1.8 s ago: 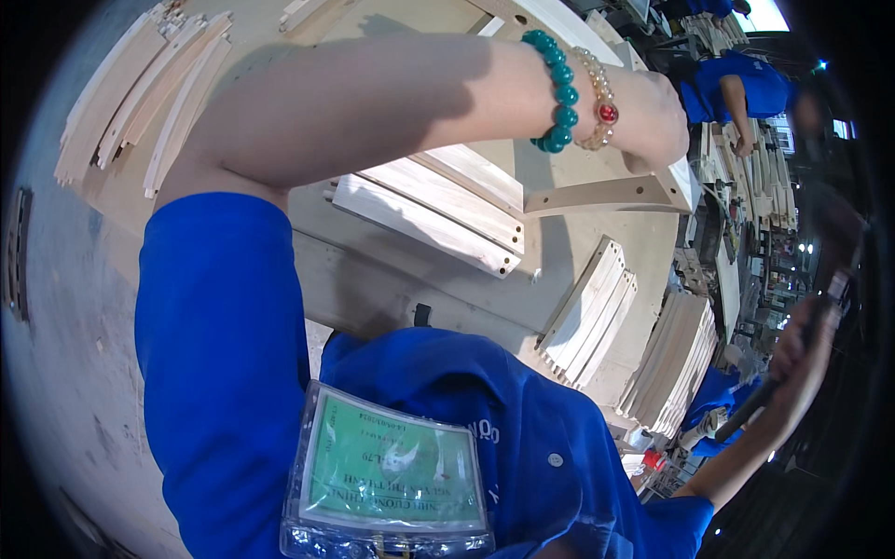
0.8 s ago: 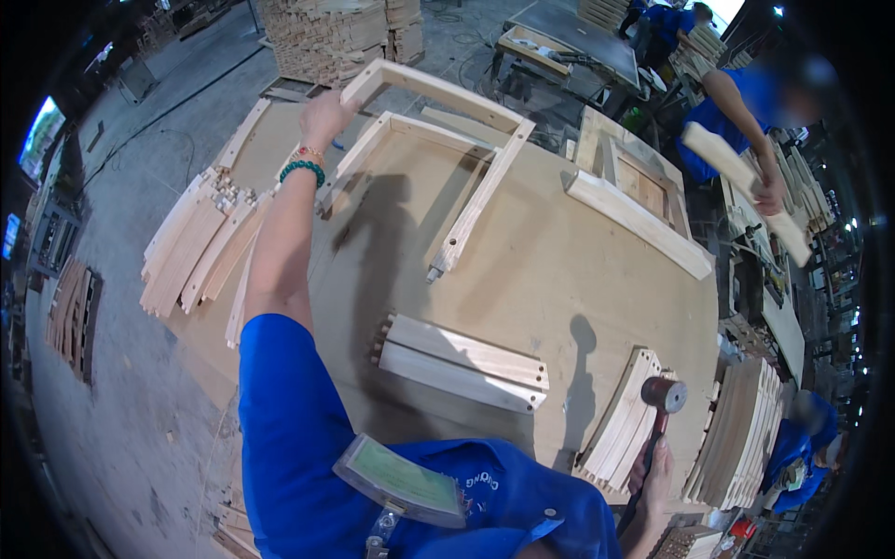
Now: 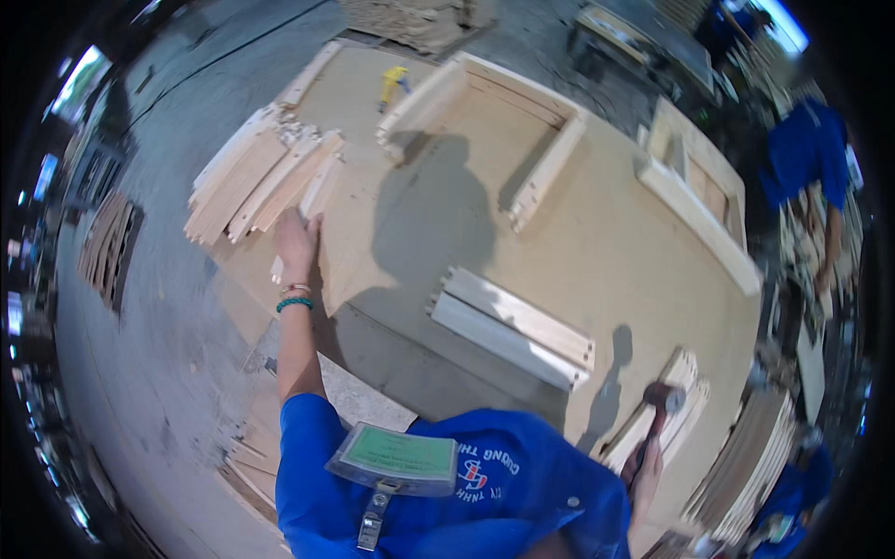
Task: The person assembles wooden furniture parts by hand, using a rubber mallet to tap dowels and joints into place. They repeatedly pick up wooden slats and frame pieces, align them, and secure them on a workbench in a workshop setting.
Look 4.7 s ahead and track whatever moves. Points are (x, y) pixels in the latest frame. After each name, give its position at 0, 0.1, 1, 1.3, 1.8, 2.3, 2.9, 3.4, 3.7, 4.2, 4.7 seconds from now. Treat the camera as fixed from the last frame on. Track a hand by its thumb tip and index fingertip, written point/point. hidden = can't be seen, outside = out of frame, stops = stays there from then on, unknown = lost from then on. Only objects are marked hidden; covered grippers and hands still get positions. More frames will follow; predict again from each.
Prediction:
red-headed rubber mallet: (654, 430) (639, 426) (585, 450) (608, 462) (807, 498) (709, 382) (705, 415) (668, 449) (676, 450) (794, 468) (742, 448)
curved wooden crossbar with dowel ends: (310, 207) (321, 195) (573, 275) (591, 276) (633, 279) (631, 281) (635, 315) (562, 292) (611, 314) (633, 337) (627, 319)
wooden slat with two holes: (520, 316) (520, 316) (520, 316) (520, 316) (520, 316) (526, 301) (478, 261) (431, 235) (550, 248) (590, 302) (564, 267)
wooden slat with two holes: (506, 344) (506, 344) (506, 344) (506, 344) (506, 344) (506, 344) (506, 344) (506, 344) (506, 344) (515, 336) (507, 322)
left hand: (315, 213)/(296, 209) (322, 213)/(302, 213) (581, 271)/(573, 247) (601, 289)/(597, 262) (628, 313)/(624, 268) (636, 314)/(636, 266) (523, 267)/(526, 259) (454, 278)/(468, 254) (525, 296)/(547, 259) (627, 314)/(636, 292) (622, 284)/(636, 265)
right hand: (657, 436)/(641, 446) (640, 437)/(624, 438) (585, 462)/(570, 458) (607, 472)/(590, 476) unknown

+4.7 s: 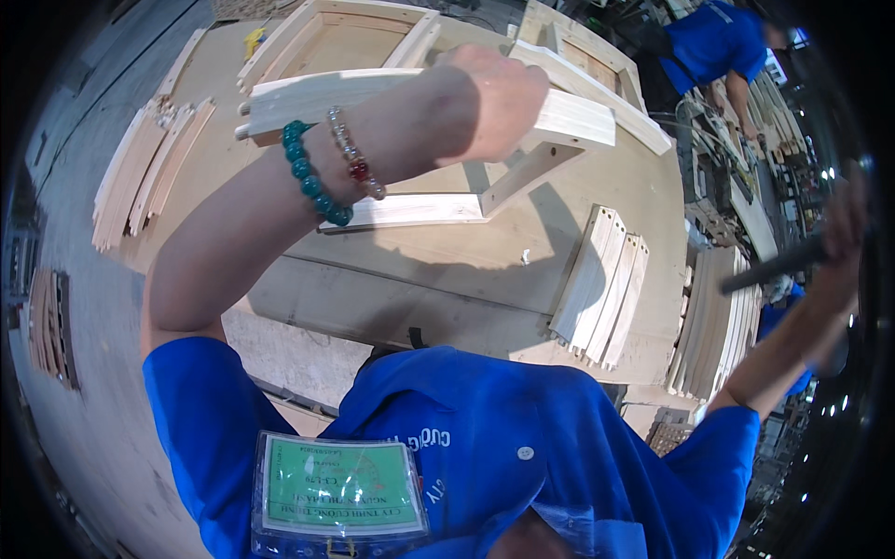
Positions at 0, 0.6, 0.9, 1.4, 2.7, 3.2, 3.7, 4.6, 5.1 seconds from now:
red-headed rubber mallet: (710, 274) (640, 276) (622, 300) (632, 332) (548, 273) (568, 312) (597, 315) (593, 316) (589, 316)
curved wooden crossbar with dowel ends: (529, 170) outside outside outside stops
wooden slat with two holes: (427, 101) (242, 1) (246, 12) (282, 22) stops
wooden slat with two holes: (403, 211) (407, 72) (376, 59) (416, 45) stops
curved wooden crossbar with dowel ends: hidden hidden hidden hidden (128, 180) (246, 108) (484, 111) (465, 181) (531, 89)
left hand: (501, 114)/(511, 93) outside outside/(269, 7) outside (133, 181)/(118, 174) (248, 115)/(262, 110) (489, 97)/(490, 96) (454, 186)/(480, 188) (536, 85)/(531, 73)

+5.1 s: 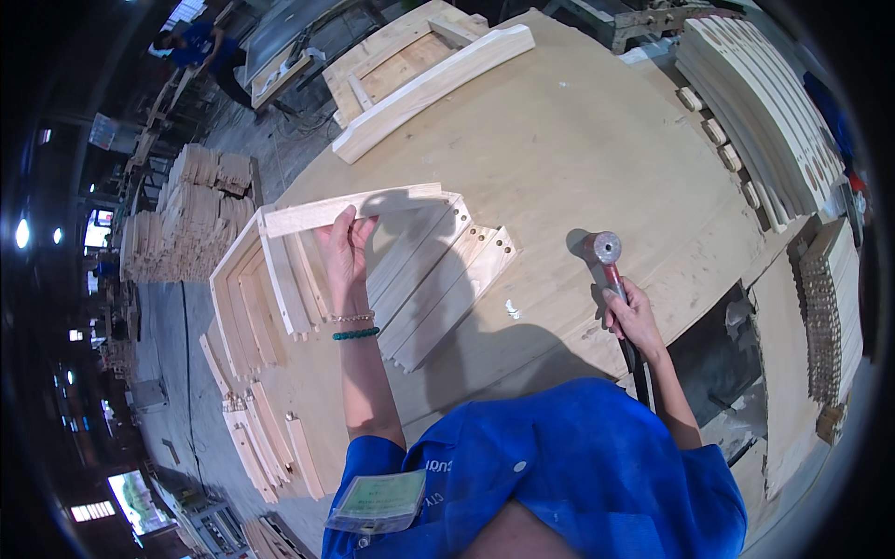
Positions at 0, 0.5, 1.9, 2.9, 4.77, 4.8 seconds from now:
red-headed rubber mallet: (615, 286) (615, 292) (316, 22) (504, 190) (611, 294) (612, 294)
wooden slat with two holes: (401, 249) (401, 249) (401, 249) (403, 250) (286, 298) (288, 292)
curved wooden crossbar with dowel ends: (352, 208) (362, 215) (408, 151) (431, 201) (369, 239) (370, 237)
left hand: (348, 206)/(340, 197) (354, 203)/(343, 204) (436, 159)/(393, 146) (414, 255)/(397, 237) (308, 318)/(297, 309) (308, 315)/(296, 304)
right hand: (608, 290)/(604, 290) (608, 293)/(601, 286) (252, 23)/(357, 50) (473, 146)/(478, 175) (617, 290)/(600, 284) (617, 290)/(600, 285)

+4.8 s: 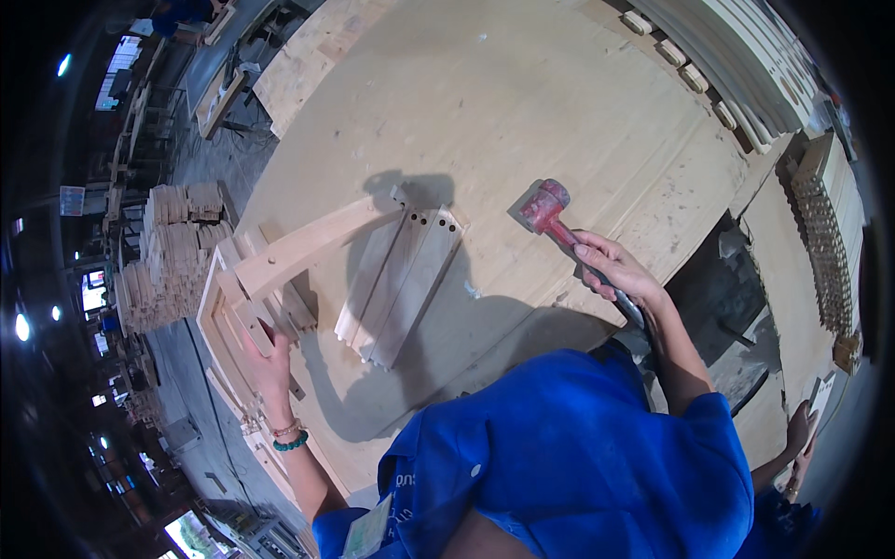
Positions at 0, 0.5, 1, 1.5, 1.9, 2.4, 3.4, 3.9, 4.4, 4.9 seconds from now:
red-headed rubber mallet: (576, 249) (577, 241) (510, 97) hidden hidden hidden outside hidden hidden (532, 115)
wooden slat with two holes: (252, 321) (230, 240) (203, 338) (198, 318) (200, 329) (209, 304) (207, 268) (211, 256) (234, 258) (144, 311)
wooden slat with two holes: (368, 277) (368, 277) (368, 277) (368, 277) (368, 277) (368, 277) (368, 277) (368, 277) (368, 277) (288, 314)
curved wooden crossbar with dowel ends: (316, 245) (320, 185) (347, 181) (348, 135) (350, 148) (364, 142) (370, 130) (374, 135) (368, 146) (202, 159)
left hand: (277, 336)/(264, 329) (248, 275)/(226, 255) (249, 239)/(237, 224) (246, 215)/(243, 193) (242, 230)/(241, 212) (255, 225)/(255, 198) (269, 208)/(256, 187) (263, 207)/(259, 191) (263, 215)/(260, 203) (138, 278)/(125, 277)
right hand: (579, 245)/(563, 240) (574, 250)/(567, 244) (532, 120)/(529, 121) unknown

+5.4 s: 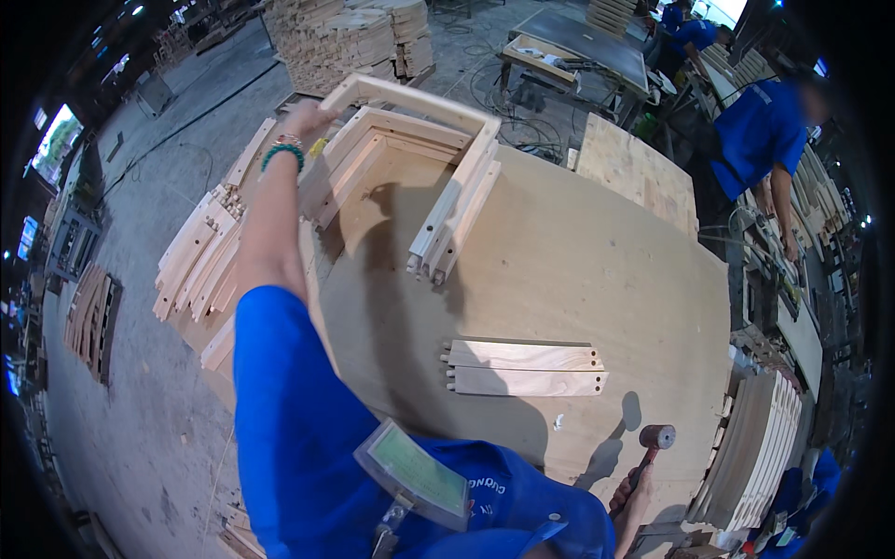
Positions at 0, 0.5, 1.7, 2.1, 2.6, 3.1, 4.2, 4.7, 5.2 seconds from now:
red-headed rubber mallet: (645, 468) (624, 471) (615, 469) (616, 471) (737, 451) (756, 401) (692, 444) (659, 483) (646, 485)
wooden slat with two holes: (310, 126) (324, 145) (324, 145) (324, 145) (324, 145) (324, 145) hidden hidden hidden
wooden slat with two holes: (523, 355) (523, 355) (523, 355) (523, 355) (523, 355) (523, 355) (504, 320) (490, 288) (478, 283)
curved wooden crossbar with dowel ends: (220, 342) (220, 342) (640, 335) (660, 347) (683, 367) (677, 367) (637, 332) (569, 333) (557, 326)
left hand: (339, 113)/(326, 119) (280, 233)/(270, 219) (605, 289)/(598, 285) (623, 316)/(619, 299) (649, 354)/(645, 317) (642, 360)/(641, 330) (521, 294)/(525, 280) (472, 300)/(481, 284) (464, 299)/(468, 282)
right hand: (655, 466)/(634, 476) (639, 464)/(619, 474) (625, 467)/(602, 475) (625, 466)/(603, 473) (744, 449)/(727, 438) (761, 389)/(741, 409) (699, 435)/(687, 421) (666, 474)/(651, 471) (653, 477)/(639, 470)

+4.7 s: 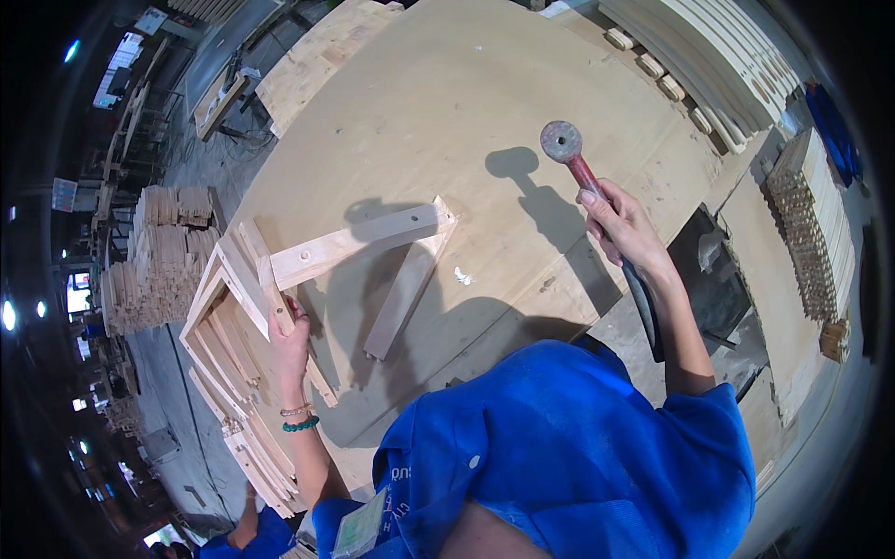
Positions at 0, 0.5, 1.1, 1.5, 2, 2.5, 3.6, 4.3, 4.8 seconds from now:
red-headed rubber mallet: (601, 203) (597, 217) (596, 227) (582, 171) (479, 91) hidden (579, 202) (567, 274) (652, 146)
wooden slat with two holes: (284, 310) (271, 324) (259, 308) (307, 183) (328, 199) (324, 186) (223, 251) (193, 321) hidden
wooden slat with two holes: (408, 286) (408, 286) (408, 286) (408, 286) (396, 302) (391, 308) (346, 341) (250, 299) (258, 308)
curved wooden crossbar with dowel ends: (357, 243) (356, 246) (368, 231) (387, 197) (399, 198) (402, 197) (214, 295) (190, 291) (183, 317)
left hand: (304, 317)/(295, 303) (298, 326)/(290, 314) (292, 317)/(273, 295) (311, 232)/(296, 200) (331, 195)/(317, 177) (322, 195)/(313, 176) (207, 343)/(179, 329) (216, 364)/(198, 358) (211, 351)/(195, 346)
right hand: (588, 191)/(582, 202) (586, 207)/(577, 212) (581, 219)/(573, 225) (567, 175)/(564, 180) (459, 100)/(517, 133) unknown

